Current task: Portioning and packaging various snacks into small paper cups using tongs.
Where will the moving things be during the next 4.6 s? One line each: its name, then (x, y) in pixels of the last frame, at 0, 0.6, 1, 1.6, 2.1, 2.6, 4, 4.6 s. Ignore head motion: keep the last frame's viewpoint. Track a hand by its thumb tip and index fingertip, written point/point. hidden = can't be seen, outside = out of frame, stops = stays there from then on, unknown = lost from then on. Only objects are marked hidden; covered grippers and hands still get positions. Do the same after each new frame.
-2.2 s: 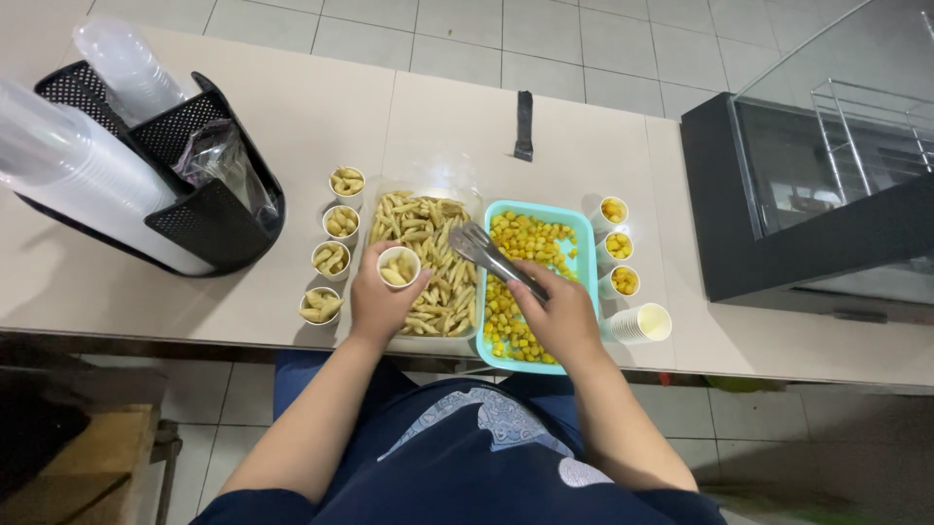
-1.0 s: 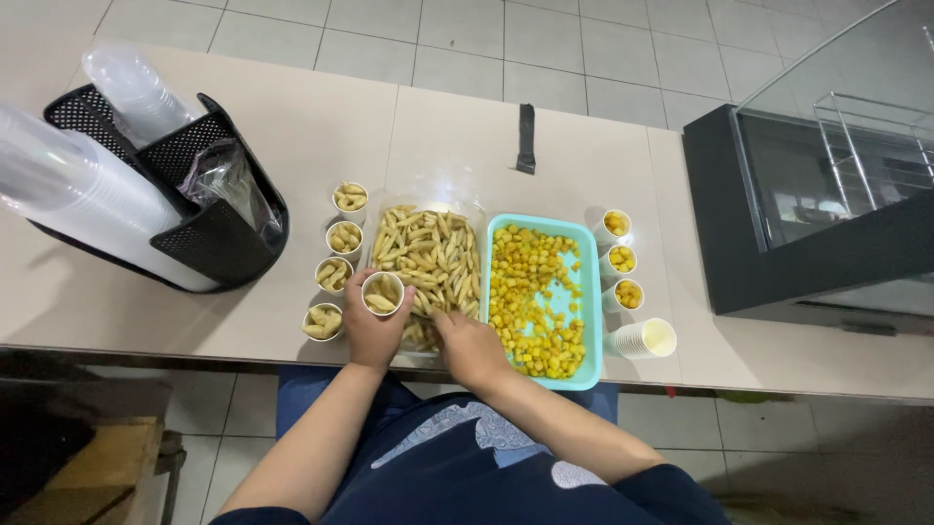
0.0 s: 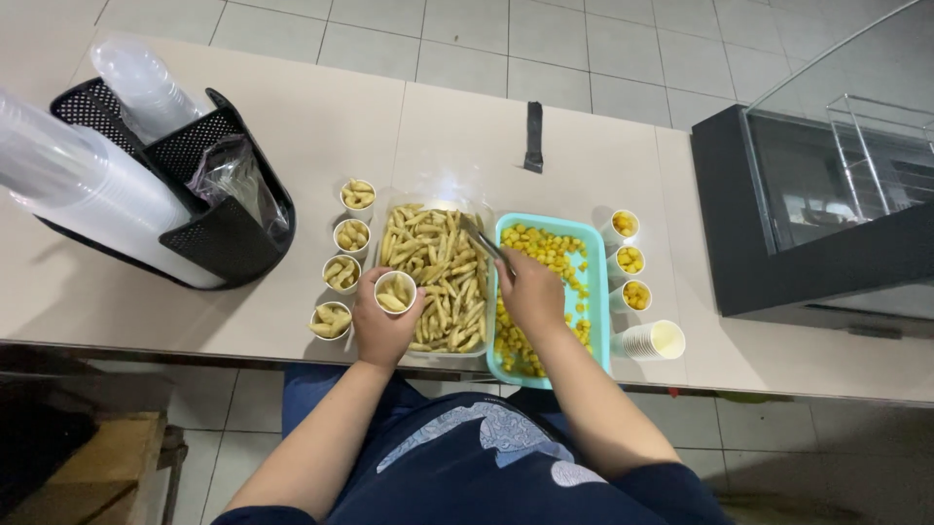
metal tongs: (489, 245) (460, 296) (486, 313) (432, 337) (439, 310) (467, 264) (460, 242) (459, 252)
right hand: (497, 262)/(501, 252) (472, 310)/(467, 299) (503, 325)/(498, 312) (442, 343)/(439, 334) (452, 328)/(446, 310) (480, 282)/(478, 267) (465, 255)/(474, 248) (475, 274)/(479, 261)

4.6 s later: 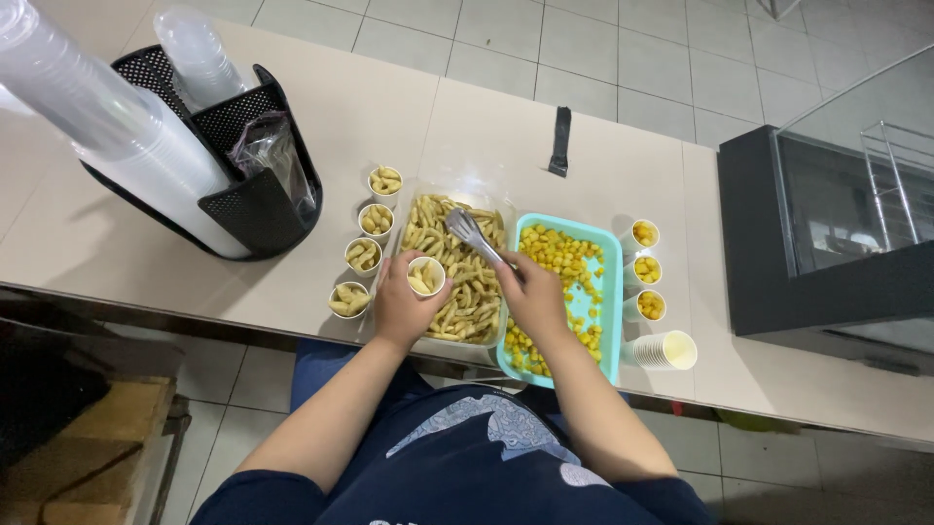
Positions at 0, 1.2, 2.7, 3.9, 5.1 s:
metal tongs: (483, 245) (454, 335) (493, 256) (461, 277) (447, 319)
paper cup of stick snacks: (425, 277) (417, 259) (416, 261) (421, 263) (411, 254)
left hand: (450, 282)/(420, 257) (446, 262)/(415, 239) (445, 262)/(413, 242) (450, 275)/(423, 240) (439, 259)/(399, 226)
right hand: (497, 267)/(502, 255) (467, 343)/(464, 328) (505, 271)/(507, 266) (475, 299)/(476, 279) (448, 329)/(448, 317)

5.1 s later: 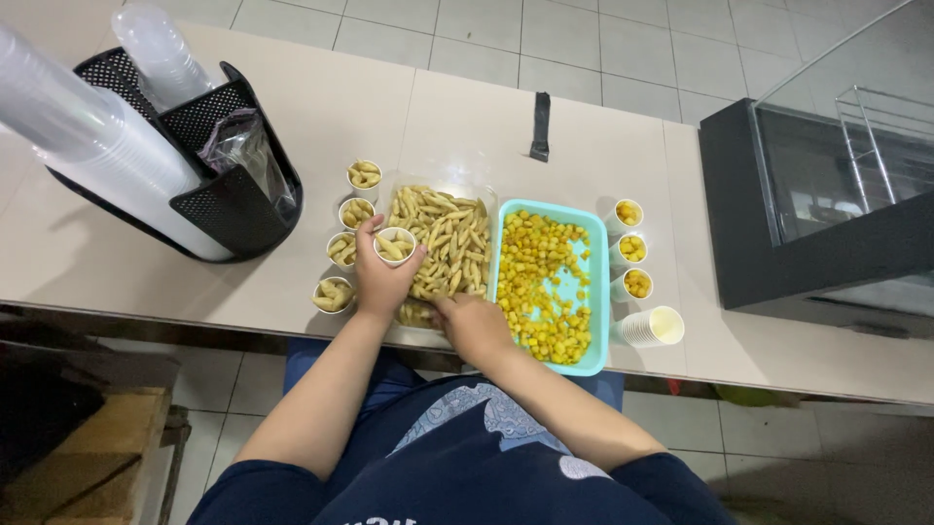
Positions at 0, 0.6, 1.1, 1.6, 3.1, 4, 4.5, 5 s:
metal tongs: (433, 308) (479, 239) (471, 249) (472, 293) (444, 260) (437, 262) (450, 257) (492, 252)
right hand: (435, 318)/(435, 305) (490, 261)/(493, 253) (480, 263)/(485, 264) (476, 306)/(483, 307) (460, 279)/(460, 262) (455, 283)/(454, 262) (465, 279)/(466, 261) (498, 266)/(504, 262)

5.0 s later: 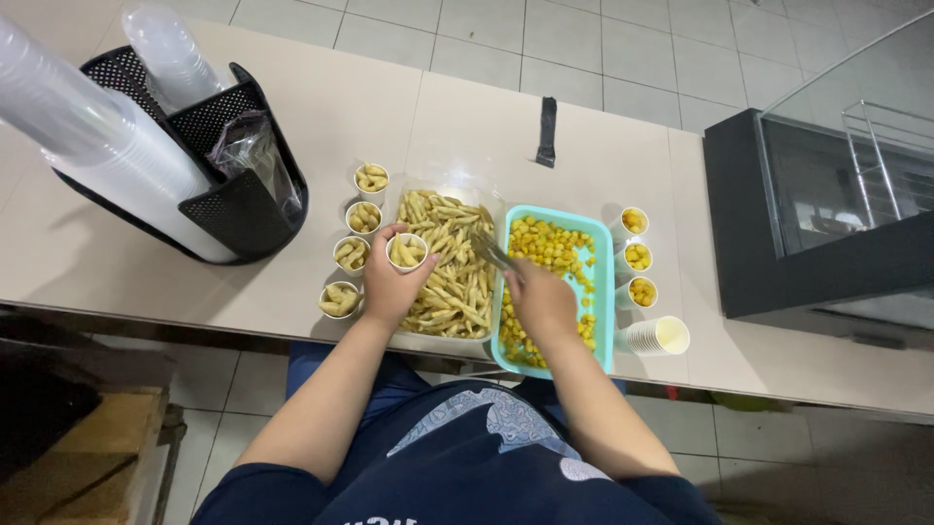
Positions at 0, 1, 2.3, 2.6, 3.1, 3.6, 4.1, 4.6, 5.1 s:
metal tongs: (501, 258) (481, 247) (471, 250) (444, 256) (449, 255) (445, 261) (462, 278) (467, 262) (491, 285)
right hand: (507, 273)/(512, 269) (490, 253)/(495, 260) (495, 269)/(491, 254) (465, 280)/(461, 263) (471, 278)/(469, 260) (468, 282)/(467, 266) (488, 293)/(481, 280) (493, 280)/(489, 266) (502, 306)/(513, 285)

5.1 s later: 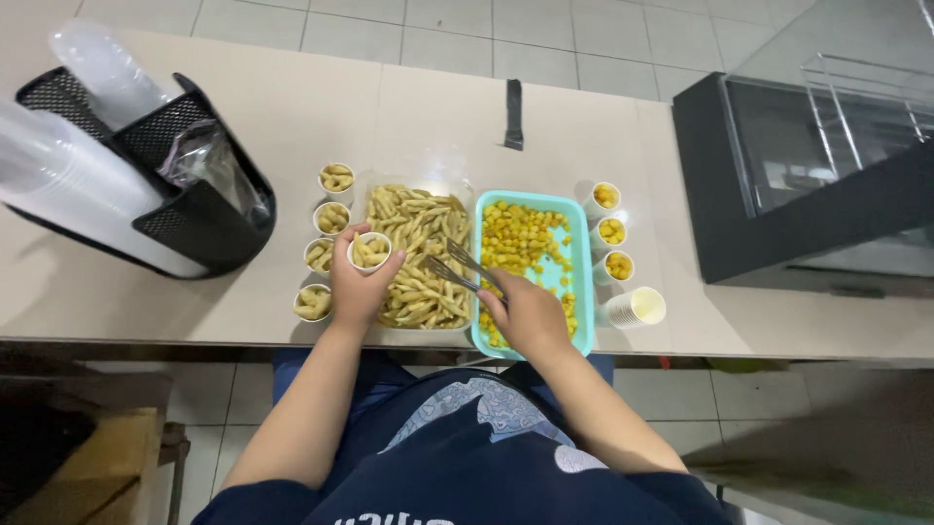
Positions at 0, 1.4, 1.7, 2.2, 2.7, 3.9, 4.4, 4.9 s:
metal tongs: (470, 274) (547, 309) (569, 322) stops
paper cup of stick snacks: (369, 252) (497, 316) (482, 311) (445, 288) (437, 282) (384, 126) (372, 148) (371, 153)
left hand: (400, 254)/(369, 229) (523, 337)/(505, 295) (511, 332)/(493, 290) (477, 322)/(444, 251) (457, 319)/(435, 243) (409, 222)/(376, 195) stops
right hand: (480, 295)/(490, 273) (536, 351)/(550, 303) (475, 343)/(498, 285) (437, 312)/(450, 261) (432, 306)/(443, 259) (375, 149)/(384, 110) (370, 172)/(365, 134) (375, 178)/(366, 127)

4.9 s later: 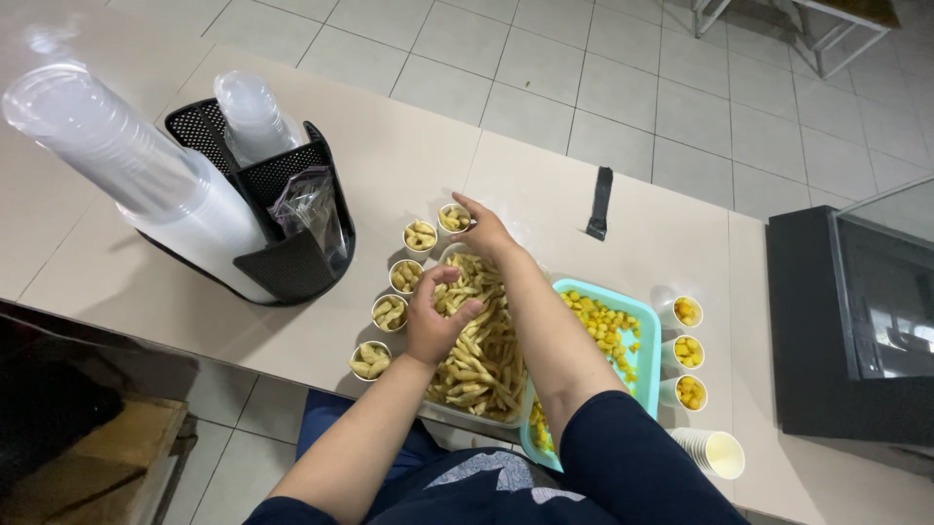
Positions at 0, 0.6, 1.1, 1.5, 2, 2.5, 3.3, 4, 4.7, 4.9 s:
stack of white paper cups: (708, 451) (708, 451) (708, 451) (708, 451) (721, 454) (742, 508) outside outside (739, 456) (735, 451)
empty white paper cup: hidden hidden hidden hidden hidden hidden (702, 476) (655, 431) (647, 443) (648, 443)
left hand: (481, 304)/(454, 272) (488, 305)/(465, 276) (570, 347)/(561, 326) (672, 454)/(668, 425) (663, 474)/(667, 457) (684, 478)/(701, 476) (683, 473)/(689, 452) (661, 475)/(657, 405) (651, 477)/(647, 423) (653, 478)/(649, 427)
right hand: (450, 242)/(453, 192) (527, 302)/(533, 263) (623, 453)/(641, 424) (681, 472)/(723, 467) (671, 437)/(713, 434) (668, 487)/(719, 461) (657, 523)/(707, 477) outside/(745, 493) (684, 442)/(734, 437) (682, 439)/(733, 432)

